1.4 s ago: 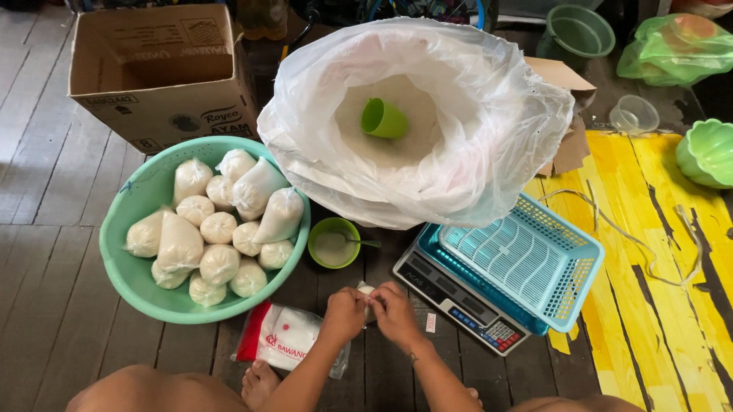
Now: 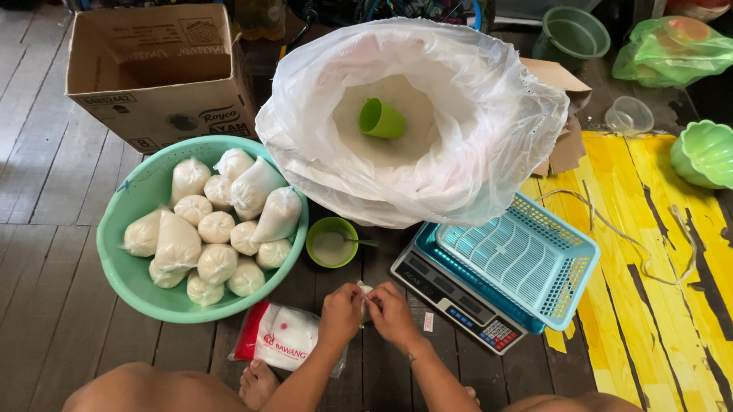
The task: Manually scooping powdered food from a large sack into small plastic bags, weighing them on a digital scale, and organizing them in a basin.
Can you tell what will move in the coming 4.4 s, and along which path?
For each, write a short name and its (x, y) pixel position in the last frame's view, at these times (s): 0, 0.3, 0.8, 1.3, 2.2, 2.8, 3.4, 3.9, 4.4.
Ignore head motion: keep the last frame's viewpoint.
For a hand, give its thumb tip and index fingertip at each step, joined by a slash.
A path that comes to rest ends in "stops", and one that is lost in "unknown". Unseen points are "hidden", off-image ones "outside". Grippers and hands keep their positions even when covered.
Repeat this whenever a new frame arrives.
small plastic bag of white powder: (365, 300) (365, 298) (367, 295) (365, 296) (367, 298) (368, 299) (368, 296) (350, 300) (201, 228)
left hand: (358, 296)/(360, 295) (359, 299)/(368, 301) (366, 303)/(365, 298) (358, 297)/(362, 299) (347, 297)/(358, 290) (351, 298)/(363, 290) (358, 321)/(380, 294) (348, 320)/(355, 283) (208, 242)/(190, 204)
right hand: (369, 302)/(368, 300) (372, 300)/(369, 301) (369, 300)/(371, 300) (367, 305)/(368, 302) (376, 307)/(378, 310) (380, 308)/(379, 310) (378, 308)/(378, 312) (372, 293)/(376, 300) (388, 302)/(390, 307)

